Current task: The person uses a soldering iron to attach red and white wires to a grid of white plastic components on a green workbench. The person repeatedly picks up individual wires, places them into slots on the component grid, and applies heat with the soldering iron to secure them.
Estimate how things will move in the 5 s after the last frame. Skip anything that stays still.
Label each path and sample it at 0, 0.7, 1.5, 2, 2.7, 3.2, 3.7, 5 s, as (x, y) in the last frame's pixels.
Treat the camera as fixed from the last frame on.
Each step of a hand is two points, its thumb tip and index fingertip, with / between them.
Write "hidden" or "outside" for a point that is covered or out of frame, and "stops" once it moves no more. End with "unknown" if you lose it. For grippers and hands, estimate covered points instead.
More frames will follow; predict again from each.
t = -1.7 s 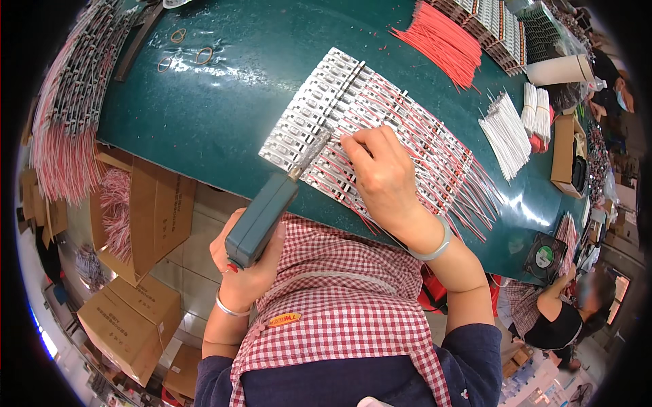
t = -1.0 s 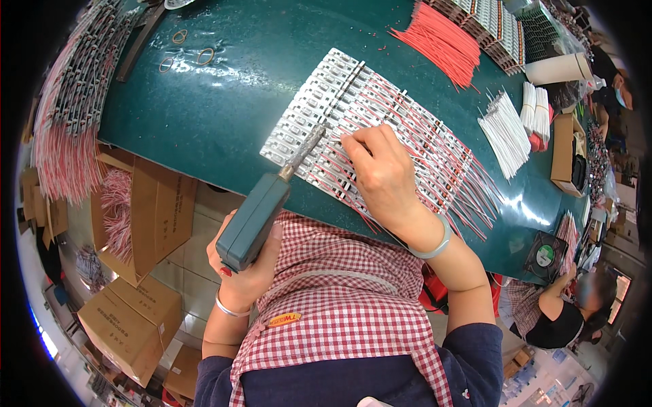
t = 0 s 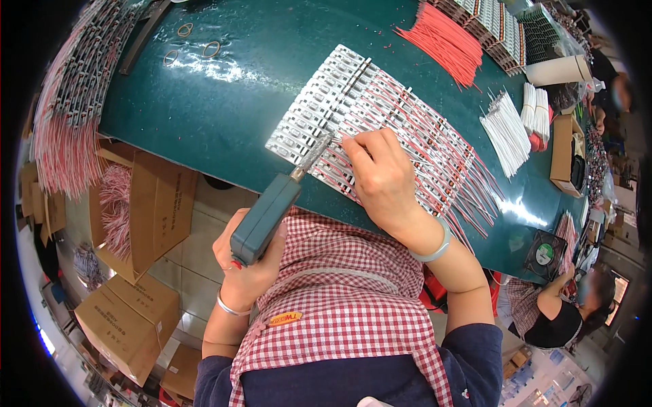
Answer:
dark green soldering gun: (270, 212) (260, 218) (266, 218) (257, 224) (262, 228) (244, 233) (257, 228) (77, 71)
left hand: (281, 226)/(272, 216) (276, 232)/(265, 217) (277, 234)/(268, 224) (272, 237)/(263, 223) (273, 241)/(264, 231) (266, 246)/(254, 233) (270, 243)/(261, 229) (121, 58)/(113, 53)
right hand: (356, 160)/(351, 140) (356, 158)/(351, 140) (357, 163)/(344, 148) (350, 162)/(347, 149) (347, 166)/(341, 156) (349, 167)/(342, 155) (350, 172)/(340, 156) (481, 136)/(485, 128)

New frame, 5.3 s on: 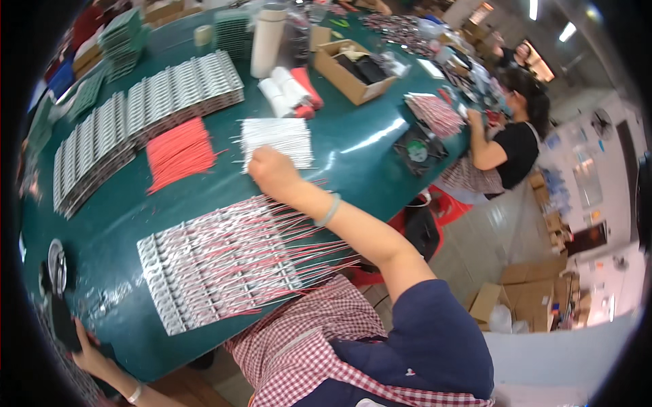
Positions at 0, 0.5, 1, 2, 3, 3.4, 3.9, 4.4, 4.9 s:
dark green soldering gun: (63, 321) (109, 369) (164, 384) (219, 378) (221, 381) (224, 384) (227, 383) (228, 382) (224, 393)
thin white wires: (267, 163) (279, 179) (232, 275) (221, 305) (220, 306) (220, 310) stops
left hand: (74, 319)/(74, 318) (120, 370)/(121, 365) (186, 388)/(177, 377) (232, 380)/(224, 380) (236, 382)/(224, 380) (238, 384)/(226, 383) (239, 385)/(230, 384) (239, 384)/(232, 385) (240, 389)/(226, 387)
right hand: (256, 172)/(257, 171) (252, 171)/(252, 171) (215, 279)/(206, 280) (214, 308)/(202, 310) (211, 308)/(202, 311) (208, 316)/(204, 316) stops

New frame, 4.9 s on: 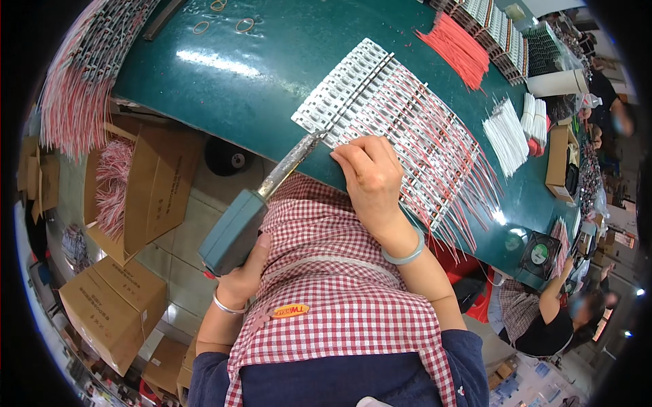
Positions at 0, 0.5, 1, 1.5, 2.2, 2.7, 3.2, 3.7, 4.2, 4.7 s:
dark green soldering gun: (240, 224) (222, 197) (177, 189) (135, 287) (150, 224) (153, 183) (165, 149) (174, 105) stops
white component grid with red and white wires: (386, 128) (391, 133) (385, 133) outside (105, 6) stops
white plastic component grid: hidden hidden outside outside outside outside (344, 97) (323, 80) stops
small bunch of red wires: hidden hidden hidden hidden hidden hidden hidden hidden (457, 41) (475, 42)
left hand: (261, 238)/(253, 221) (254, 211)/(239, 192) (206, 198)/(186, 183) (149, 271)/(134, 272) (170, 214)/(159, 212) (183, 175)/(172, 167) (187, 150)/(191, 137) (202, 109)/(195, 97) (201, 105)/(187, 96) (202, 111)/(181, 99)
right hand: (338, 156)/(342, 152) (420, 97)/(433, 85) (416, 105)/(415, 76) unknown

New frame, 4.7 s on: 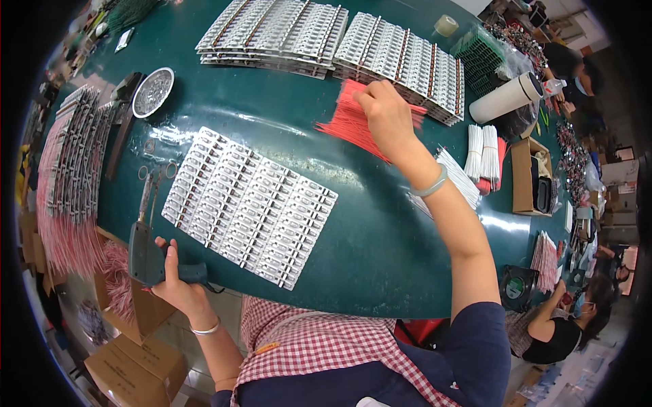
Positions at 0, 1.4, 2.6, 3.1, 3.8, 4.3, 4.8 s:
dark green soldering gun: (146, 250) (197, 252) (291, 255) (279, 264) (278, 268) (285, 266) (284, 269)
small bunch of red wires: (387, 104) (385, 191) (372, 210) (372, 210) (368, 215) stops
left hand: (168, 250)/(152, 240) (216, 283)/(209, 245) (303, 268)/(296, 261) (295, 277)/(288, 267) stops
right hand: (367, 106)/(364, 104) (364, 194)/(357, 188) (356, 214)/(349, 197) (357, 218)/(349, 199) (350, 214)/(345, 204) stops

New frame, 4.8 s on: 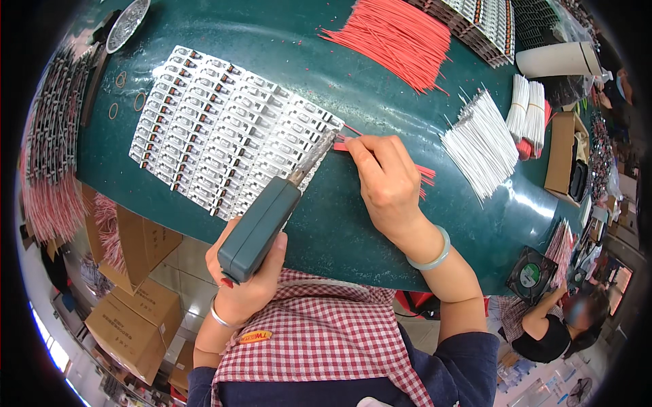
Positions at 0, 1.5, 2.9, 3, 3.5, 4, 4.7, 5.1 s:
dark green soldering gun: (265, 221) (256, 233) (246, 238) (248, 241) (259, 237) (243, 246) (251, 248) (257, 245)
small bunch of red wires: (385, 160) (381, 163) (372, 169) (371, 170) (372, 171) (370, 170) (369, 182) (370, 181)
left hand: (279, 237)/(272, 223) (274, 249)/(264, 234) (267, 255)/(256, 241) (269, 257)/(259, 241) (273, 254)/(265, 242) (264, 261)/(254, 245) (265, 263)/(257, 248) (270, 263)/(261, 252)
right hand: (360, 159)/(355, 141) (356, 166)/(352, 147) (348, 175)/(344, 157) (348, 177)/(343, 157) (345, 174)/(339, 157) (342, 172)/(340, 157) (347, 187)/(340, 168) (347, 187)/(340, 167)

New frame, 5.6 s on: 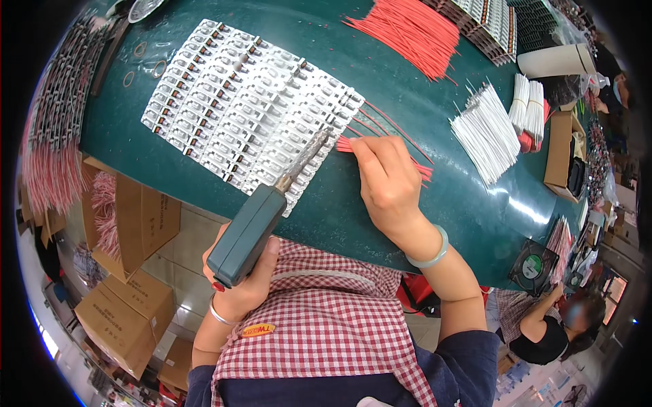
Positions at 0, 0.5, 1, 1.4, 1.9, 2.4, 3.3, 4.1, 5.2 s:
dark green soldering gun: (254, 227) (261, 227) (259, 230) (251, 236) (260, 235) (248, 241) (257, 243) (246, 252) (243, 256)
small bunch of red wires: (385, 158) (381, 164) (381, 164) (380, 167) (374, 171) (374, 172) (368, 180) (362, 190) (361, 193)
left hand: (272, 244)/(262, 227) (274, 244)/(267, 227) (272, 247)/(265, 233) (269, 250)/(259, 231) (271, 252)/(261, 236) (264, 258)/(254, 240) (267, 259)/(258, 243) (262, 266)/(252, 248) (258, 269)/(247, 254)
right hand: (362, 164)/(360, 142) (357, 173)/(353, 150) (355, 173)/(351, 151) (354, 176)/(350, 154) (350, 179)/(346, 158) (348, 176)/(345, 158) (344, 186)/(341, 167) (339, 196)/(336, 176) (337, 199)/(332, 180)

